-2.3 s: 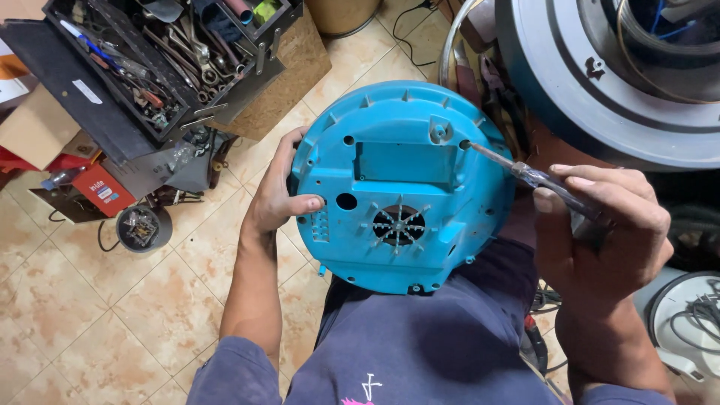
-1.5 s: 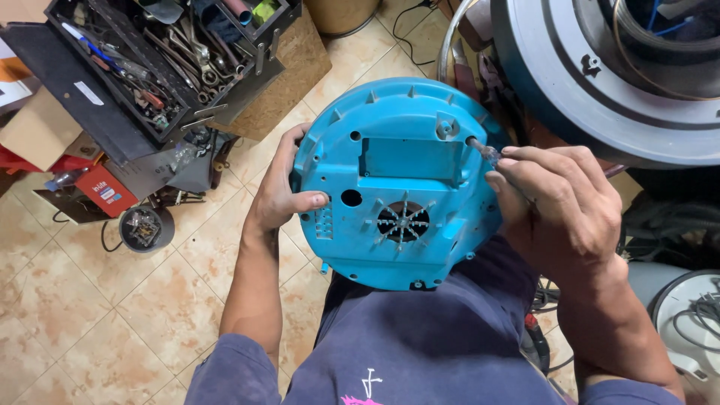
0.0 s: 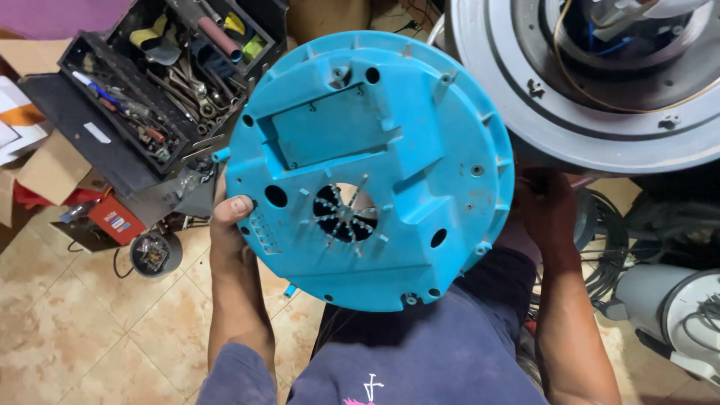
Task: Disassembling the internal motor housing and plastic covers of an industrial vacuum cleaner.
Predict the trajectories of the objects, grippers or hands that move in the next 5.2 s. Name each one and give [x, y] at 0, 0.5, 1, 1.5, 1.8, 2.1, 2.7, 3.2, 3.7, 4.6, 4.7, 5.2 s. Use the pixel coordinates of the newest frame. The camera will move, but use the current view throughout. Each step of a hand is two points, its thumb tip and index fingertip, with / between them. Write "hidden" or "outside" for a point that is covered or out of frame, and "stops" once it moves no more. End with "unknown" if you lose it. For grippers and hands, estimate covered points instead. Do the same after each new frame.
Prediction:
round blue plastic cover: [367, 173] [355, 212] [377, 218] [388, 220] [373, 205] [371, 203] [354, 189] [364, 216] [369, 213] stops
clear-handled screwdriver: hidden [538, 193] [531, 191] [538, 187] [593, 227] [586, 233] [535, 183] [524, 230] [467, 196] [459, 192] [459, 191] [449, 178]
left hand: [242, 198]/[258, 140] [236, 227]/[263, 164] [275, 218]/[293, 158] [280, 225]/[299, 161] [269, 225]/[278, 153] [264, 221]/[275, 155] [232, 207]/[250, 152] [289, 233]/[284, 157] [301, 219]/[296, 150] [309, 215]/[298, 149] stops
right hand: [518, 185]/[525, 174] [551, 196]/[556, 184] [540, 197]/[550, 186] [523, 190]/[532, 181] [597, 226]/[606, 233] [612, 238]/[626, 234] [541, 191]/[548, 186] [570, 251]/[598, 244] [465, 201]/[476, 196] [454, 198]/[467, 193] [454, 197]/[467, 191] [454, 200]/[457, 192]

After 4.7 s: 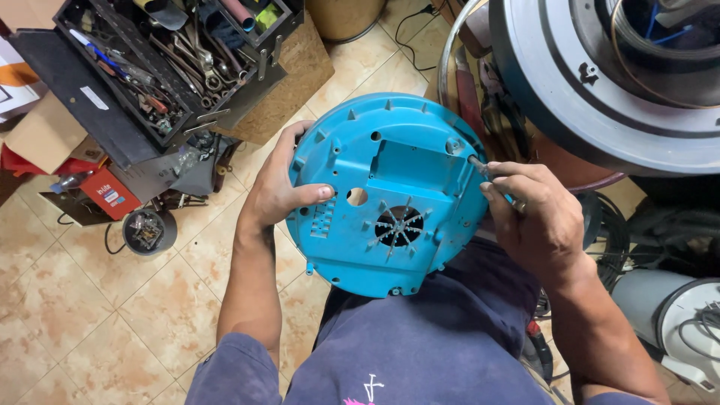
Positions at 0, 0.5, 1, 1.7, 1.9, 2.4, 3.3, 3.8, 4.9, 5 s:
clear-handled screwdriver: [492, 179] [483, 164] [480, 166] [491, 169] [490, 169] [487, 167] [491, 171] [495, 169] stops
right hand: [485, 184]/[503, 178] [485, 188]/[491, 179] [499, 205]/[481, 177] [501, 186]/[502, 171] [499, 189]/[500, 171] [493, 189]/[496, 166] [500, 194]/[486, 175] [502, 192]/[479, 169] [493, 196]/[508, 171] [507, 194]/[489, 168]

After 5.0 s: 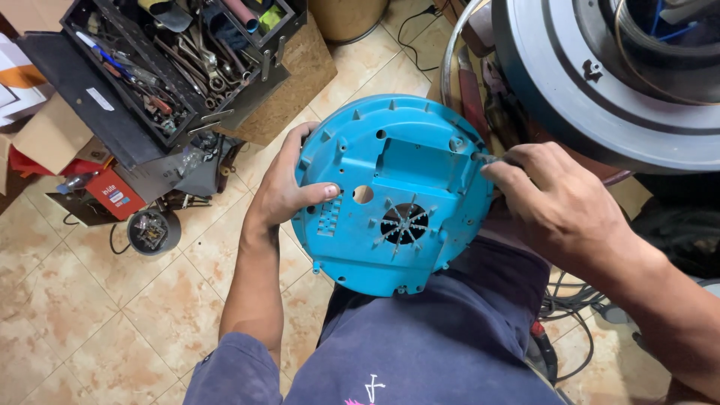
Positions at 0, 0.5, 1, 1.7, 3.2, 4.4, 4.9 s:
round blue plastic cover: [393, 196] [391, 196] [386, 198] [391, 199] [342, 177] [360, 195] [365, 194]
clear-handled screwdriver: [496, 162] [497, 167] [593, 198] [594, 222] hidden hidden hidden
left hand: [333, 192]/[320, 125] [330, 192]/[321, 126] [299, 192]/[318, 130] [306, 189]/[327, 129] [242, 172]/[268, 158] [262, 180]/[287, 159] [266, 181]/[290, 155]
right hand: [511, 192]/[493, 165] [518, 193]/[501, 178] [600, 214]/[641, 206] [602, 237]/[641, 244] [535, 186]/[548, 180] [557, 172]/[547, 169] [525, 190]/[524, 179]

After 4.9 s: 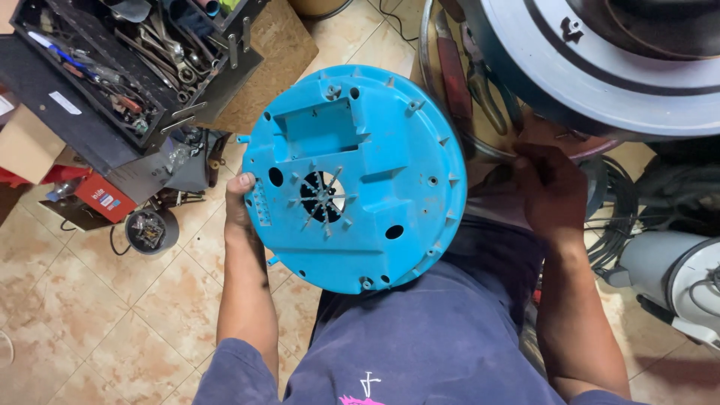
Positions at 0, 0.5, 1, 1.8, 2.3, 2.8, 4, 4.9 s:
round blue plastic cover: [353, 180] [373, 176] [373, 173] [376, 174] [378, 175] [383, 174] [381, 175] [388, 175]
left hand: [246, 177]/[271, 147] [284, 161]/[306, 138] [298, 155]/[308, 137] [267, 124]/[309, 129] [291, 132]/[311, 129] [286, 132]/[309, 127] [276, 134]/[311, 121] [282, 124]/[319, 113]
right hand: [521, 162]/[519, 149] [386, 230]/[383, 181] [378, 178]/[361, 136] [384, 178]/[376, 148] [390, 177]/[357, 133] [470, 135]/[468, 112] [455, 121]/[458, 119] [468, 171]/[467, 143]

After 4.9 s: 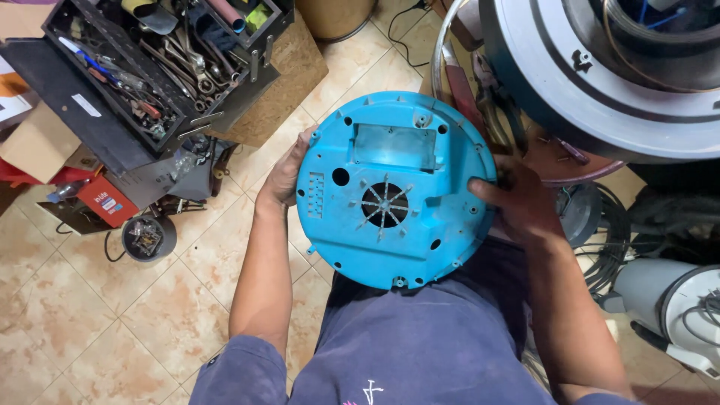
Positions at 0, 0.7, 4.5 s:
round blue plastic cover: [396, 190] [387, 190] outside
left hand: [299, 137]/[331, 128] [283, 120]/[334, 128] outside
right hand: [473, 189]/[471, 164] [489, 190]/[470, 161] outside

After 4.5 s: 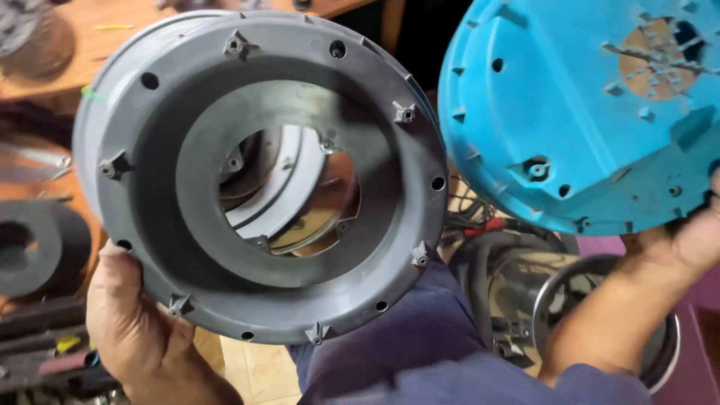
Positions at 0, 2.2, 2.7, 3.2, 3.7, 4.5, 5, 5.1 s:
round blue plastic cover: [596, 101] [688, 312] hidden hidden hidden hidden hidden hidden
grey plastic ring housing: [268, 180] [604, 165] [531, 163] [329, 121] [272, 95] [293, 95] [273, 125] [258, 139]
left hand: [106, 248]/[141, 213] [500, 131]/[500, 136] [384, 194]/[387, 167] [197, 258]/[183, 206] [111, 197]/[107, 160] [237, 222]/[200, 181] [161, 242]/[162, 218] [133, 254]/[142, 225]

